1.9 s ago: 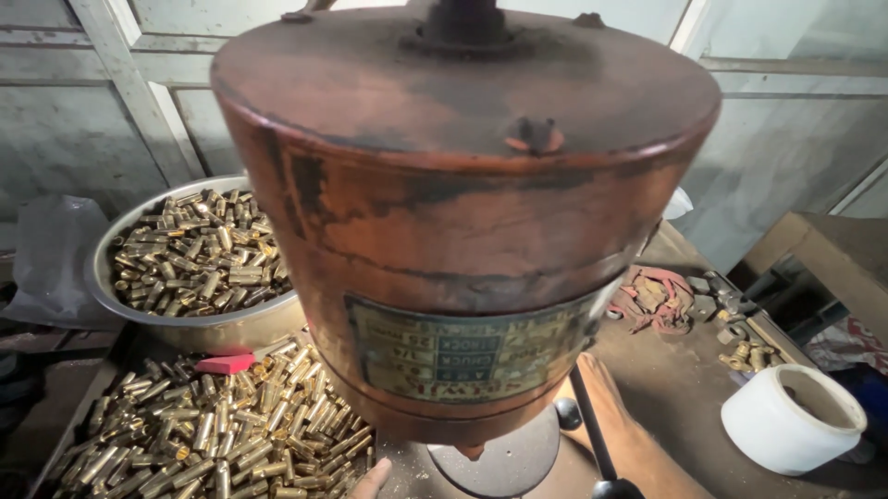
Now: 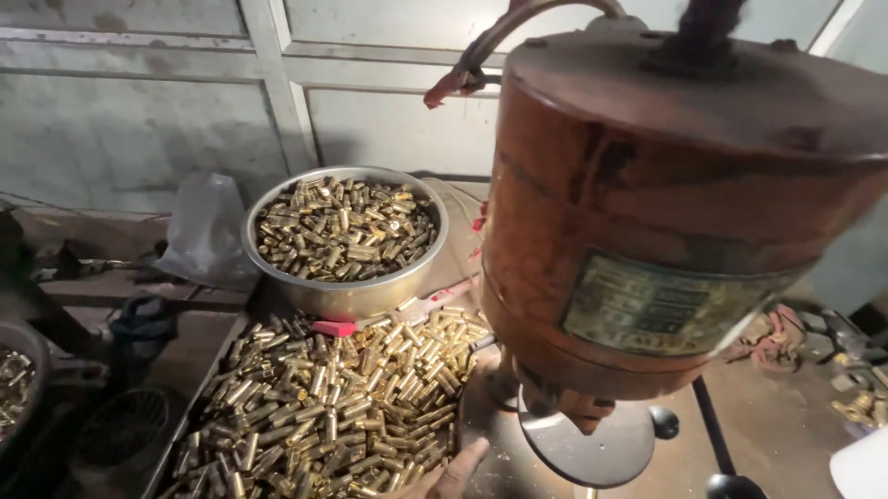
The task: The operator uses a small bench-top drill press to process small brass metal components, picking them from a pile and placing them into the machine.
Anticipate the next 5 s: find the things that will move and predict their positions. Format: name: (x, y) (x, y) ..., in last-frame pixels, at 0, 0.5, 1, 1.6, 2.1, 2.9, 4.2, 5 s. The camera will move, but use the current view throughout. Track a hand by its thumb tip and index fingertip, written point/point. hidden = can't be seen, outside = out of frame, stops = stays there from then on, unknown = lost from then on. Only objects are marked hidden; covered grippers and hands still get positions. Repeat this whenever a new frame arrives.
drill press feed lever with black knob: (723, 457) (723, 457) (728, 430) (713, 481) (694, 454) (673, 442) (618, 385) (684, 423)

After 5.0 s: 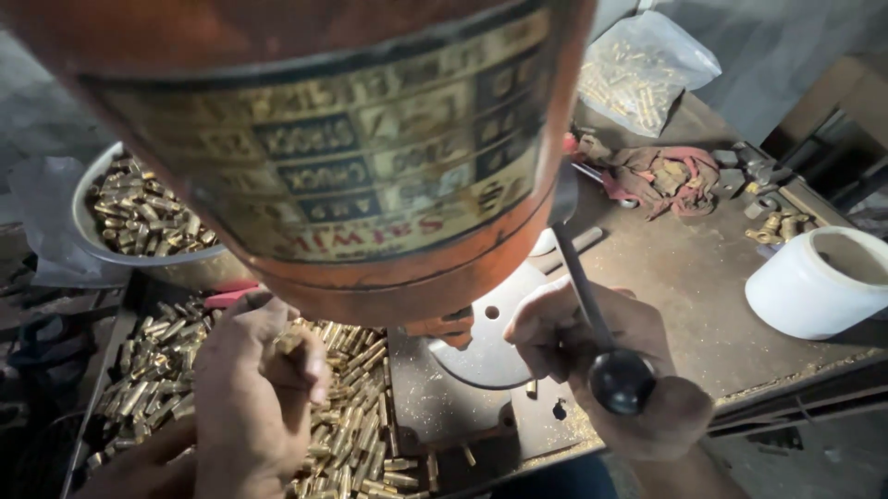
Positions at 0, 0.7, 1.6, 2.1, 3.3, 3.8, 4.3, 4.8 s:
drill press feed lever with black knob: (604, 340) (615, 343) (587, 336) (563, 316) (597, 340) (596, 337) (562, 333) (556, 324)
left hand: (290, 325)/(300, 324) (354, 280)/(341, 262) (420, 355)/(404, 335) (419, 356)/(404, 338) (320, 353)/(332, 338) (393, 360)/(388, 330) (406, 365)/(398, 343) (405, 366)/(397, 344)
right hand: (716, 404)/(526, 333) (726, 406)/(534, 343) (632, 392)/(527, 307) (565, 359)/(543, 311) (681, 408)/(524, 298) (674, 407)/(520, 300) (576, 380)/(522, 299) (570, 371)/(525, 306)

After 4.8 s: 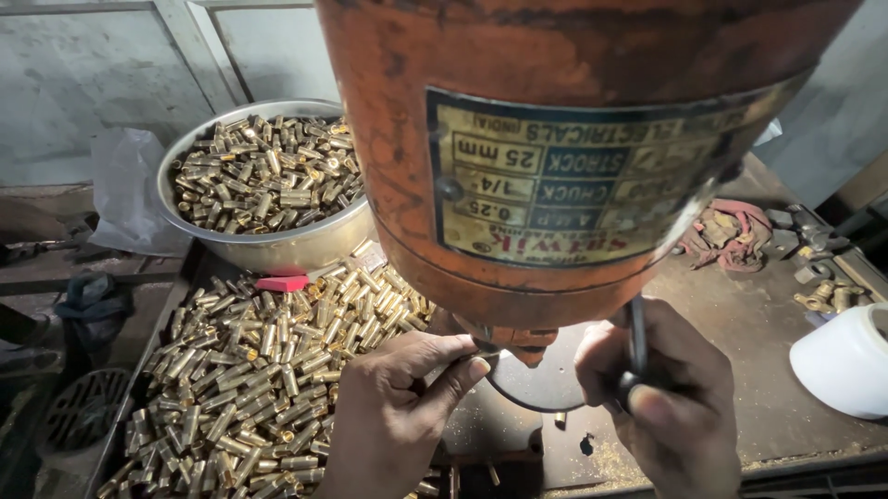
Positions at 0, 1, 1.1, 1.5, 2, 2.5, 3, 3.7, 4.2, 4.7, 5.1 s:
drill press feed lever with black knob: (637, 353) (674, 366) (670, 363) (671, 367) (636, 351) (674, 369) (670, 361) (670, 360) (668, 371) (640, 358) (622, 342)
left hand: (480, 369)/(473, 348) (377, 385)/(370, 384) (398, 373)/(399, 343) (469, 365)/(463, 344) (475, 365)/(466, 344) (471, 369)/(468, 342) (362, 390)/(366, 371) (353, 378)/(354, 382) (459, 367)/(453, 346) (471, 370)/(467, 349) (472, 372)/(471, 348)
right hand: (655, 399)/(600, 331) (775, 434)/(601, 311) (772, 434)/(600, 308) (764, 442)/(596, 310) (649, 389)/(601, 338) (767, 447)/(600, 303) (763, 427)/(596, 309) (770, 436)/(593, 316) (641, 361)/(590, 317) (662, 409)/(590, 317) (630, 386)/(595, 330)

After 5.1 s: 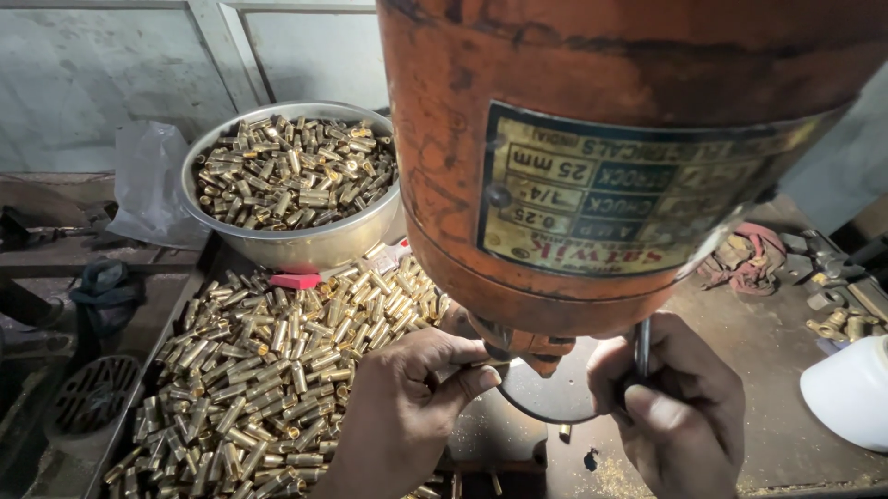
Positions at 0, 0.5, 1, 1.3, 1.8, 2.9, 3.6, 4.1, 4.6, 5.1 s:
drill press feed lever with black knob: (642, 358) (691, 379) (685, 381) (684, 381) (681, 383) (639, 359) (687, 378) (681, 380) (682, 381) (644, 360)
left hand: (491, 380)/(490, 356) (353, 331)/(359, 335) (381, 422)/(372, 405) (428, 387)/(428, 381) (470, 370)/(470, 358) (483, 373)/(479, 352) (373, 369)/(383, 360) (410, 383)/(406, 359) (482, 365)/(473, 345) (485, 370)/(478, 349)
right hand: (651, 402)/(614, 345) (782, 449)/(622, 324) (764, 459)/(613, 324) (772, 451)/(607, 331) (777, 449)/(608, 330) (651, 404)/(609, 324) (776, 448)/(614, 321) (771, 449)/(611, 322) (769, 446)/(611, 323) (659, 405)/(608, 322)

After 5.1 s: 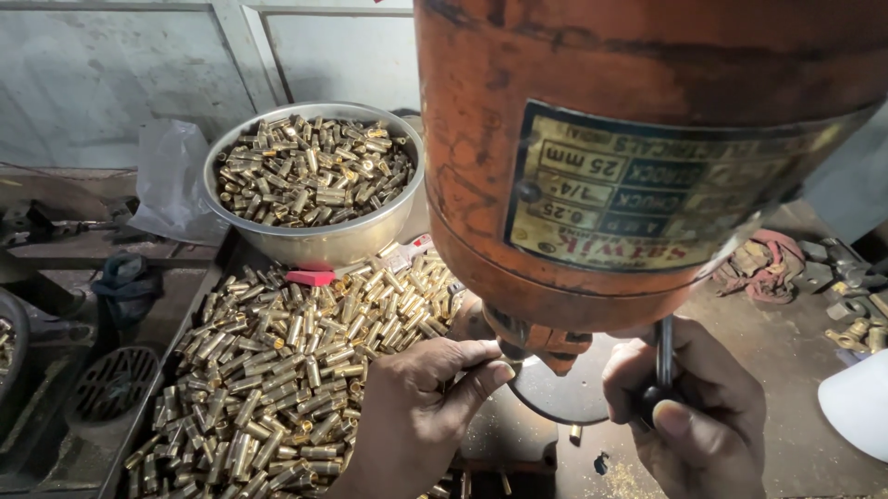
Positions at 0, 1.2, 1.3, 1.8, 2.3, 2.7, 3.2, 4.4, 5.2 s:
drill press feed lever with black knob: (665, 367) (707, 387) (704, 387) (683, 380) (690, 387) (709, 390) (702, 395) (666, 374) (695, 390)
small brass cylinder: hidden hidden hidden hidden hidden hidden hidden (501, 357) (471, 352)
left hand: (501, 374)/(495, 352) (337, 351)/(345, 345) (307, 301)/(317, 295) (278, 70)/(281, 95) (367, 224)/(346, 184) (400, 313)/(398, 278) (443, 336)/(434, 316) (498, 369)/(490, 347) (470, 376)/(463, 345)
right hand: (681, 413)/(627, 328) (796, 457)/(625, 327) (767, 429)/(626, 333) (660, 361)/(621, 336) (645, 358)/(613, 367) (705, 372)/(637, 347) (778, 402)/(622, 351) (687, 394)/(630, 347) (661, 356)/(624, 347)

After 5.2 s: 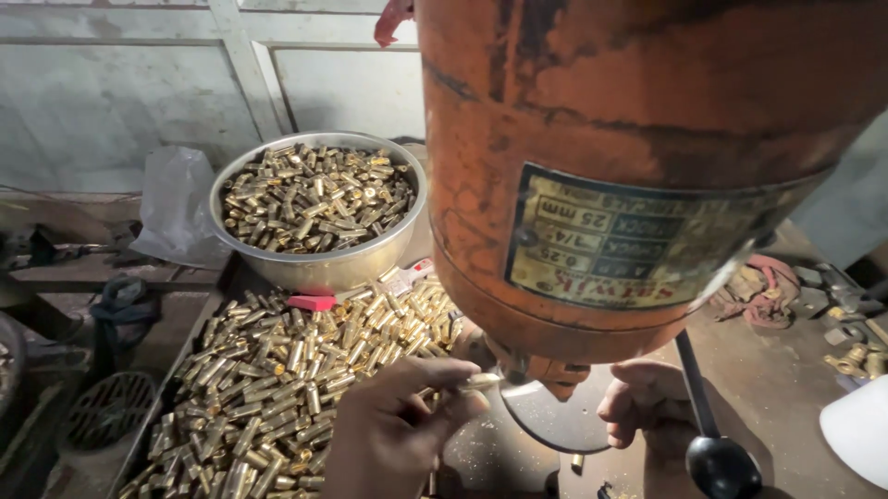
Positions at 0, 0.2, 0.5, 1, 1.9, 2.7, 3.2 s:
drill press feed lever with black knob: (705, 423) (716, 420) (725, 419) (713, 423) (677, 407) (718, 423) (716, 416)
small brass cylinder: hidden hidden hidden hidden (514, 388) (484, 379) hidden
left hand: (479, 406)/(472, 374) (351, 363)/(357, 375) (396, 441)/(402, 406) (408, 423)/(411, 405) (512, 400)/(503, 378) (477, 395)/(475, 373) (360, 432)/(374, 413)
right hand: (670, 387)/(632, 376) (674, 386)/(632, 372) (674, 391)/(637, 376) (680, 380)/(634, 374) (703, 438)/(636, 369) (724, 394)/(632, 366) (704, 387)/(633, 371)

